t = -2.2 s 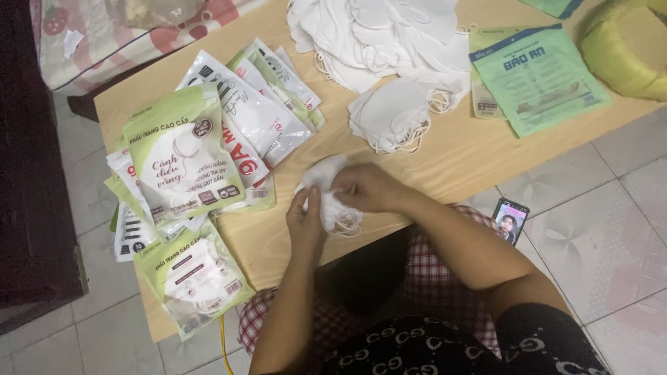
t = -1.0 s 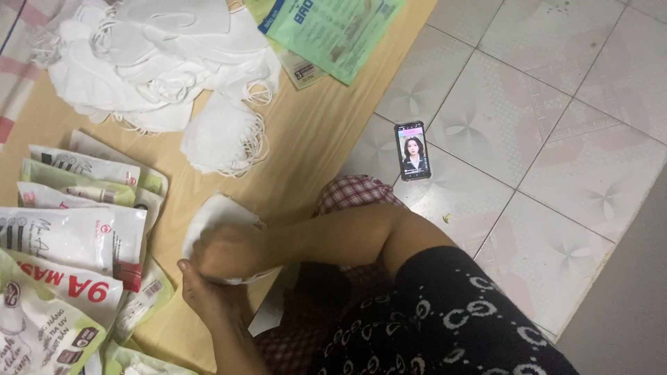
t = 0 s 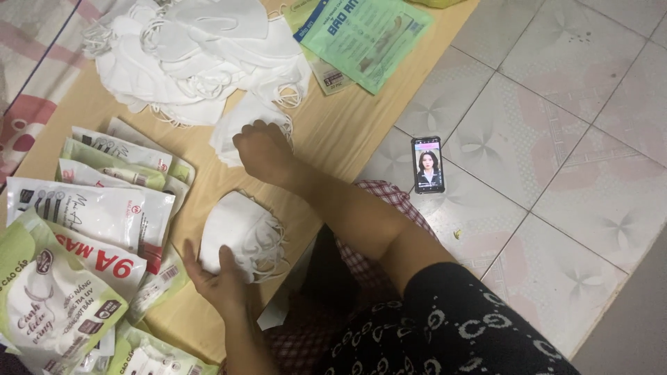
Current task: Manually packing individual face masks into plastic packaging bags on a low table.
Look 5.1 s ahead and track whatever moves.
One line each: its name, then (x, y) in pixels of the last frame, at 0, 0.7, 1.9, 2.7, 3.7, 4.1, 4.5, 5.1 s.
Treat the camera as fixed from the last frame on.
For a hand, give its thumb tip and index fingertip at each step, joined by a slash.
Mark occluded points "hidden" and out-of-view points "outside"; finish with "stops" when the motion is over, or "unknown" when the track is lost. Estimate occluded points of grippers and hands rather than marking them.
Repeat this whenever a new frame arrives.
stack of white face masks: (240, 235) (243, 241) (241, 227) (236, 223) (211, 225) (218, 216) (219, 227) (213, 225)
left hand: (225, 253)/(189, 242) (210, 245)/(218, 246) (216, 237)/(211, 224) (205, 225)/(210, 217) (175, 233)/(179, 224) (183, 224)/(193, 218) (181, 217)/(198, 221) (191, 224)/(197, 213)
right hand: (249, 150)/(246, 149) (218, 242)/(221, 234) (266, 126)/(259, 105) (250, 135)/(240, 122) (243, 134)/(234, 120) (221, 148)/(212, 140) (210, 204)/(196, 202) (202, 219)/(163, 199)

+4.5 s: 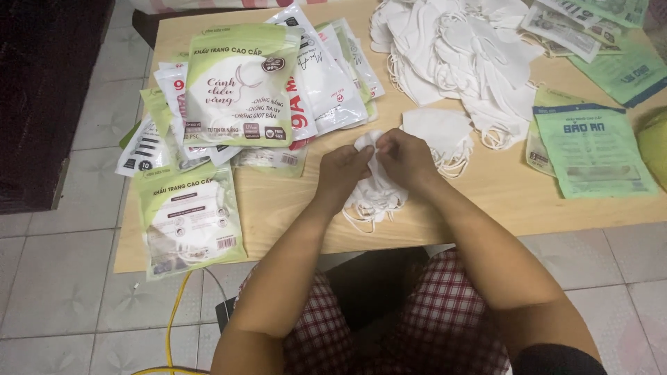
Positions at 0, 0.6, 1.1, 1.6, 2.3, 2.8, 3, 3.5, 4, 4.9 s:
stack of white face masks: (375, 177) (379, 172) (379, 167) (379, 167) (365, 156) (354, 146) (359, 151) (376, 166) (378, 169) (354, 136)
left hand: (370, 148)/(369, 160) (365, 158)/(369, 155) (358, 140)/(370, 149) (367, 144)/(370, 156) (336, 134)/(343, 138) (330, 131)/(336, 129) (337, 136)/(341, 135) (358, 146)/(363, 145) (365, 145)/(373, 154) (335, 132)/(337, 122)
right hand: (385, 158)/(380, 149) (385, 163)/(379, 128) (391, 145)/(389, 139) (387, 138)/(384, 138) (389, 166)/(390, 152) (439, 134)/(438, 126) (429, 135)/(428, 127) (401, 124)/(390, 136) (388, 142)/(387, 140) (383, 173)/(383, 137)

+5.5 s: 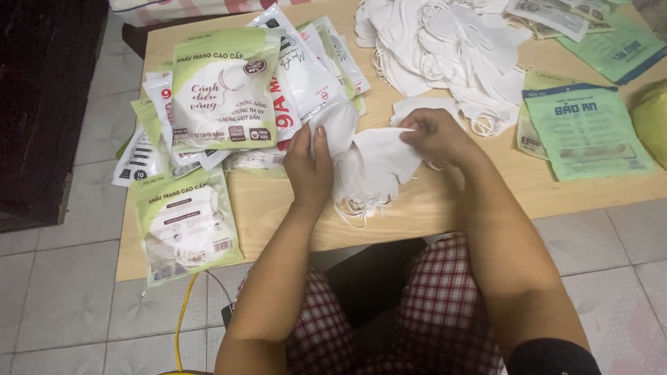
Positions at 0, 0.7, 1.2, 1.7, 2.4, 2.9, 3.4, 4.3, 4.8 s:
stack of white face masks: (340, 138) (350, 147) (366, 159) (354, 145) (345, 141) (347, 148) (367, 166) stops
left hand: (317, 129)/(321, 118) (328, 135)/(330, 129) (349, 138)/(352, 138) (327, 134)/(330, 128) (324, 131)/(325, 122) (329, 134)/(330, 127) (351, 145)/(354, 139) (345, 142)/(353, 144) (344, 140)/(348, 142)
right hand: (404, 147)/(402, 140) (410, 136)/(407, 128) (384, 135)/(382, 130) (368, 144)/(373, 138) (406, 131)/(404, 124) (406, 139)/(402, 121) (373, 131)/(371, 139) (375, 147)/(371, 144) (371, 129)/(370, 123)

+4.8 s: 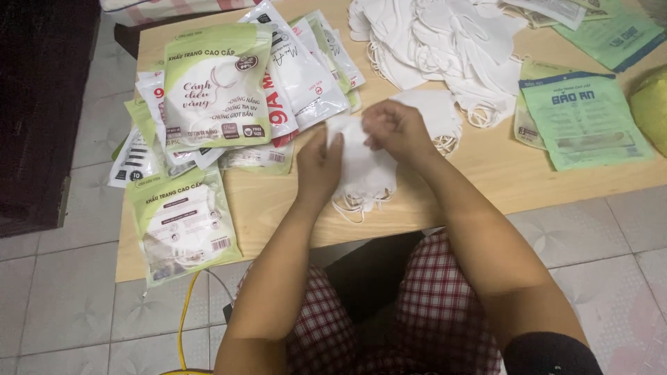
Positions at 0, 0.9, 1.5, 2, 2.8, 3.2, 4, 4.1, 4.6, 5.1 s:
stack of white face masks: (360, 158) (328, 127) (335, 132) (348, 145) (359, 158) (342, 134) (351, 149) (351, 151) (358, 157) (359, 158)
left hand: (338, 136)/(342, 139) (311, 126)/(308, 113) (319, 127)/(318, 114) (330, 132)/(330, 123) (344, 142)/(344, 133) (329, 133)/(325, 119) (333, 135)/(335, 121) (333, 135)/(335, 123) (335, 136)/(343, 129) (343, 141)/(341, 127)
right hand: (365, 124)/(364, 119) (375, 165)/(377, 143) (388, 137)/(389, 121) (392, 136)/(377, 129) (366, 132)/(365, 126) (384, 166)/(391, 144) (379, 155)/(367, 147) (374, 168)/(364, 150) (374, 134)/(375, 126) (369, 133)/(369, 128)

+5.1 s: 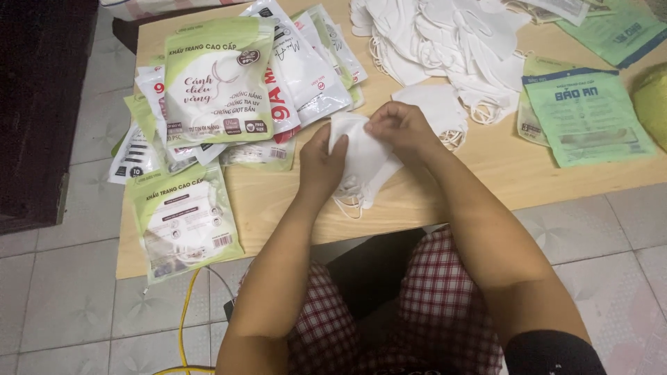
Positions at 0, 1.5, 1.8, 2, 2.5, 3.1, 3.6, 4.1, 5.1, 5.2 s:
stack of white face masks: (361, 154) (360, 155) (362, 155) (342, 132) (323, 139) (326, 141) (337, 146) (336, 140) (341, 127) (341, 126)
left hand: (345, 136)/(342, 123) (343, 134)/(345, 122) (342, 136)/(342, 126) (317, 133)/(315, 126) (321, 115)/(326, 100) (318, 117)/(319, 106) (328, 117)/(330, 112) (329, 124)/(329, 110) (322, 120)/(313, 103) (324, 120)/(316, 104)
right hand: (370, 128)/(371, 124) (373, 132)/(369, 120) (365, 139)/(370, 127) (352, 130)/(365, 122) (338, 117)/(330, 110) (348, 122)/(334, 106) (354, 122)/(345, 105) (351, 112)/(349, 102) (370, 152)/(377, 130) (371, 156)/(374, 135)

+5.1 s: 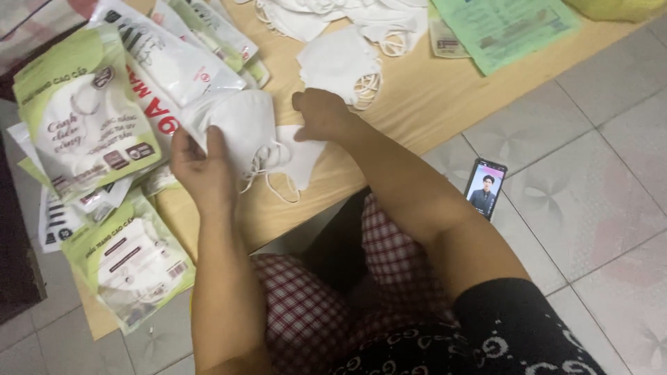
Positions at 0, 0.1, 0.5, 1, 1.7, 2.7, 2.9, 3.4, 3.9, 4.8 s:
stack of white face masks: (240, 127) (240, 126) (246, 124) (272, 138) (286, 141) (283, 135) (296, 134) (285, 125) (284, 138) (290, 138)
white face mask: (300, 156) (300, 156) (288, 136) hidden hidden hidden hidden hidden hidden hidden
left hand: (216, 128)/(196, 115) (218, 128)/(199, 115) (234, 128)/(218, 111) (289, 145)/(247, 109) (266, 140)/(263, 115) (256, 125)/(259, 126) (272, 130)/(271, 128) (258, 129)/(253, 122) (238, 119)/(256, 115) (264, 132)/(244, 116)
right hand: (297, 135)/(297, 108) (300, 138)/(296, 115) (282, 111)/(278, 105) (267, 105)/(266, 107) (342, 80)/(350, 56) (293, 76)/(296, 59) (330, 73)/(332, 45) (339, 58)/(337, 52) (297, 117)/(288, 114) (352, 74)/(344, 64)

